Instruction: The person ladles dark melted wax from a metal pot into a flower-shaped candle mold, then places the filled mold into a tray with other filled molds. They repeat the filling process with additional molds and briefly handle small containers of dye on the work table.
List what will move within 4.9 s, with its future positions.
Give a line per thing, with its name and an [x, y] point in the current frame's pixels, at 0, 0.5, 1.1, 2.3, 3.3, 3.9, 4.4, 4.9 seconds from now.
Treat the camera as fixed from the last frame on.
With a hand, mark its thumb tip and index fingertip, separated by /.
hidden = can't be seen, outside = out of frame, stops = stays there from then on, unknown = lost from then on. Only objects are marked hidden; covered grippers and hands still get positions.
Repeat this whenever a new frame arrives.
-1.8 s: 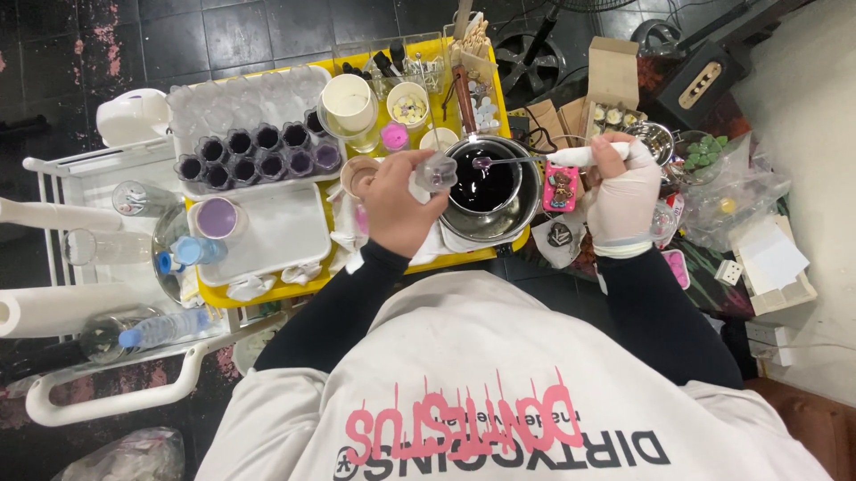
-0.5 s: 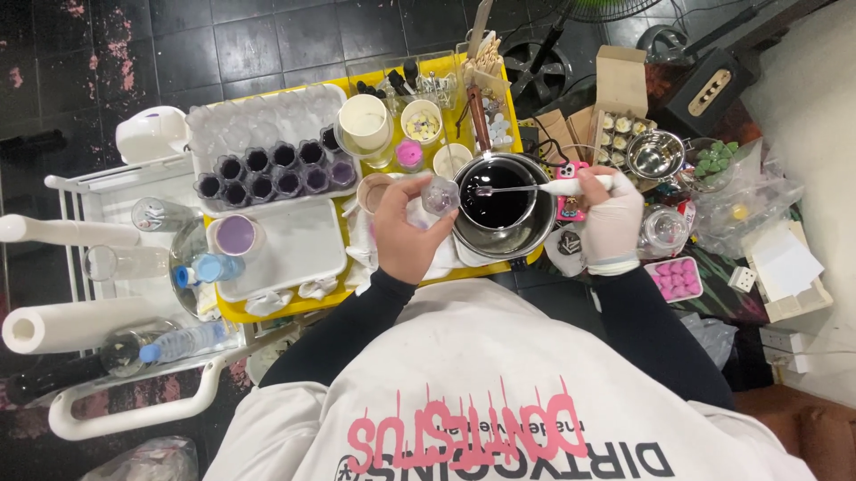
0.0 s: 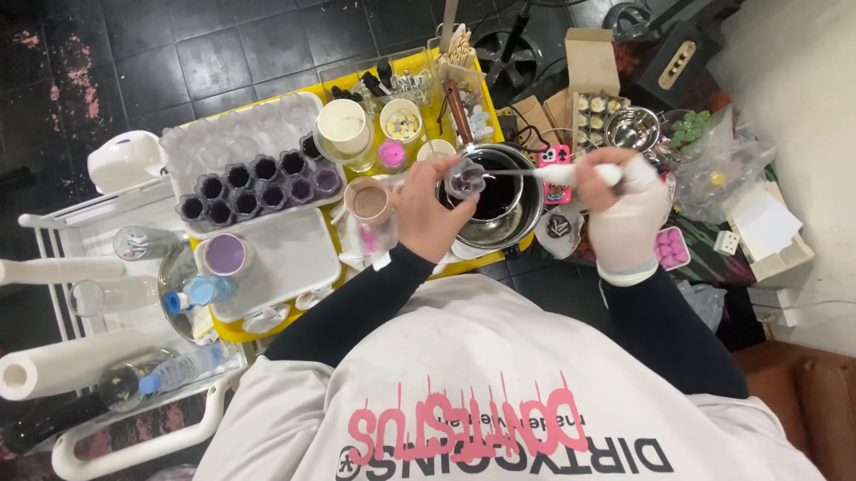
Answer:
clear flower-shaped candle mold: [464, 179] [445, 189] [435, 193] [435, 191] [467, 182] [447, 182] [462, 176] [457, 181]
white-handled metal spoon: [548, 174] [568, 170] [557, 178] [537, 184] [560, 181] [533, 177] [550, 165] [564, 172]
left hand: [475, 199]/[456, 164] [457, 208]/[436, 176] [447, 209]/[424, 176] [446, 208]/[422, 174] [479, 203]/[460, 167] [457, 202]/[437, 168] [466, 197]/[454, 159] [466, 204]/[448, 166]
right hand: [584, 164]/[586, 160] [599, 168]/[602, 162] [596, 166]/[595, 164] [559, 171]/[561, 169] [596, 183]/[599, 182] [565, 163]/[564, 161] [597, 154]/[598, 152] [602, 175]/[607, 172]

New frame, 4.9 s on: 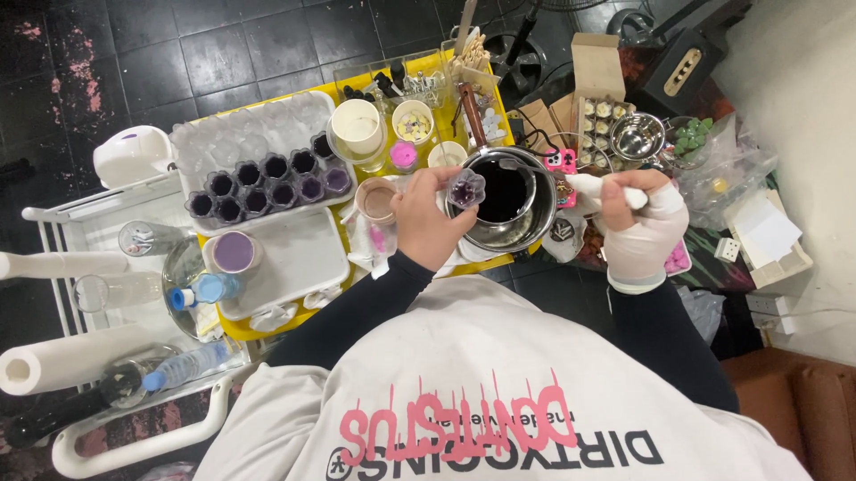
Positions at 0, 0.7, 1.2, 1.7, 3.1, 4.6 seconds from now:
clear flower-shaped candle mold: [465, 188] [451, 200] [478, 192] [470, 208] [463, 218] [460, 219]
white-handled metal spoon: [572, 180] [545, 186] [555, 197] [512, 226] [507, 231] [507, 234]
left hand: [473, 211]/[456, 173] [460, 220]/[444, 187] [486, 213]/[469, 178] [478, 228]/[465, 193] [470, 238]/[456, 204] [466, 242]/[454, 207]
right hand: [611, 184]/[615, 181] [583, 175]/[580, 174] [594, 193]/[596, 189] [520, 255]/[521, 239] [533, 256]/[524, 245] [528, 257]/[524, 243]

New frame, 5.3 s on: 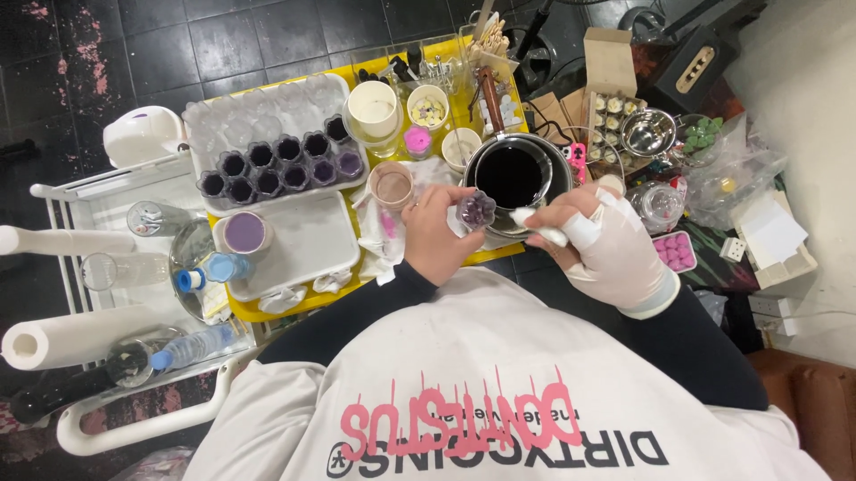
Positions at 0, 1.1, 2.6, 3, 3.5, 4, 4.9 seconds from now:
white-handled metal spoon: [522, 216] [525, 215] [499, 247] [499, 256] [511, 230] [525, 220] [540, 205]
left hand: [480, 233]/[471, 194] [480, 232]/[470, 194] [469, 224]/[454, 190] [471, 226]/[458, 193] [477, 237]/[465, 199] [480, 239]/[467, 202] [483, 242]/[474, 203]
right hand: [531, 241]/[532, 224] [531, 234]/[538, 218] [527, 285]/[505, 278] [541, 303]/[513, 289] [543, 261]/[521, 249] [557, 241]/[547, 231] [565, 220]/[566, 206]

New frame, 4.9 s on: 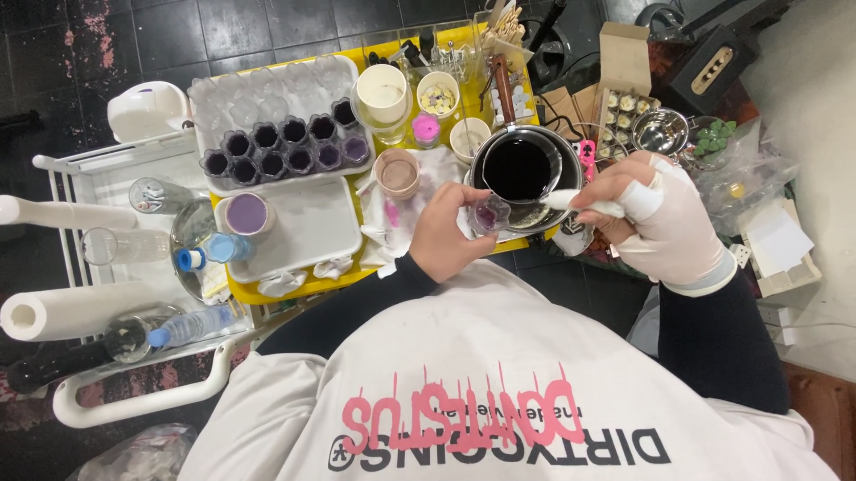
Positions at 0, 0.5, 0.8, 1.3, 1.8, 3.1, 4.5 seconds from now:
clear flower-shaped candle mold: [488, 214] [490, 212] [490, 211] [492, 211] [488, 206] [445, 189] [482, 173]
white-handled metal spoon: [554, 200] [556, 204] [556, 210] [550, 207] [552, 215] [554, 172] [553, 168]
left hand: [492, 236]/[485, 195] [493, 233]/[484, 193] [495, 232]/[486, 193] [495, 231]/[484, 193] [493, 227]/[483, 193] [457, 205]/[433, 175] [486, 196]/[483, 158]
right hand: [579, 217]/[582, 203] [576, 220]/[583, 207] [573, 231]/[581, 215] [561, 225]/[575, 214] [565, 234]/[578, 221] [588, 150]/[587, 149] [574, 151]/[577, 149]

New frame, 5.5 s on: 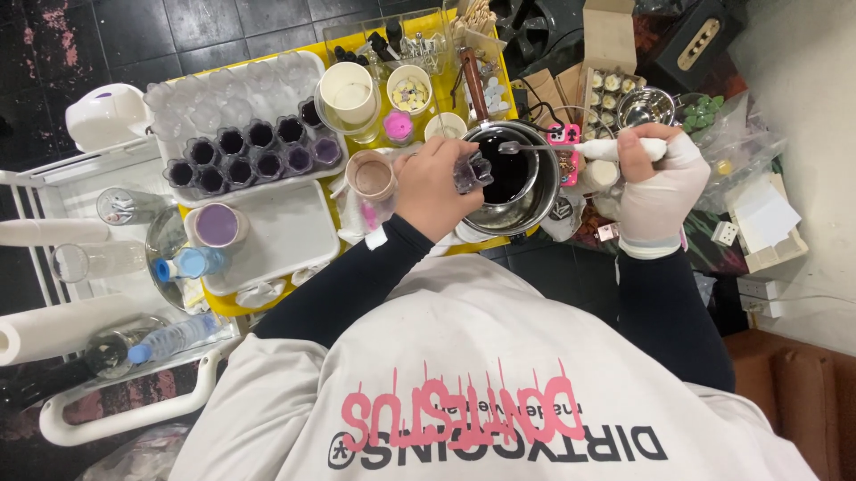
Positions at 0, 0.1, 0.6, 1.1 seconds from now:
white-handled metal spoon: [586, 148] [580, 151] [556, 154] [555, 158]
right hand: [626, 134]/[627, 138] [616, 133]/[618, 131] [589, 133]/[589, 136] [593, 139]/[596, 138]

